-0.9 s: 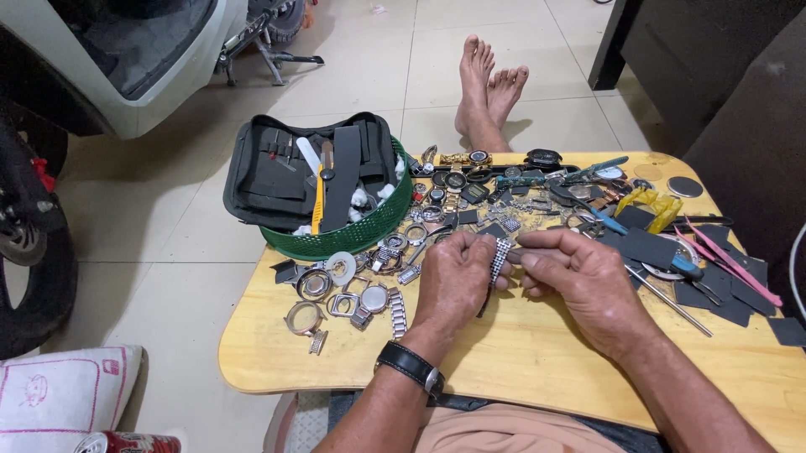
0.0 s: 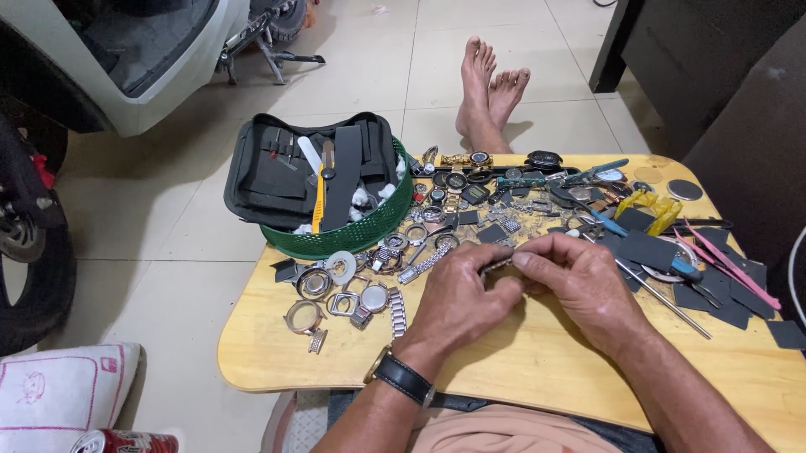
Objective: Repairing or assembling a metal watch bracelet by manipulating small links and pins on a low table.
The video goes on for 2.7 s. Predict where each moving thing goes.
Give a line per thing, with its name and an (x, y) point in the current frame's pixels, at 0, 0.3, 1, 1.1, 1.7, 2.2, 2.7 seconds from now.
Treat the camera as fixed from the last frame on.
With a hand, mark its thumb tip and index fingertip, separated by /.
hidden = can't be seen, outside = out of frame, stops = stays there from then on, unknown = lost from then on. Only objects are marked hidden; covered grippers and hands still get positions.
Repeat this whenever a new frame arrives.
small metal-handled hammer: (642, 282) (642, 282) (591, 245) (595, 231) (553, 264) (547, 265) (544, 269)
left hand: (508, 282)/(515, 257) (499, 273)/(512, 266) (508, 279)/(510, 276) stops
right hand: (511, 261)/(513, 252) (515, 265)/(518, 258) (611, 257)/(619, 263) (610, 246)/(619, 256) (568, 282)/(573, 277) (565, 280)/(568, 277) (560, 284)/(563, 280)

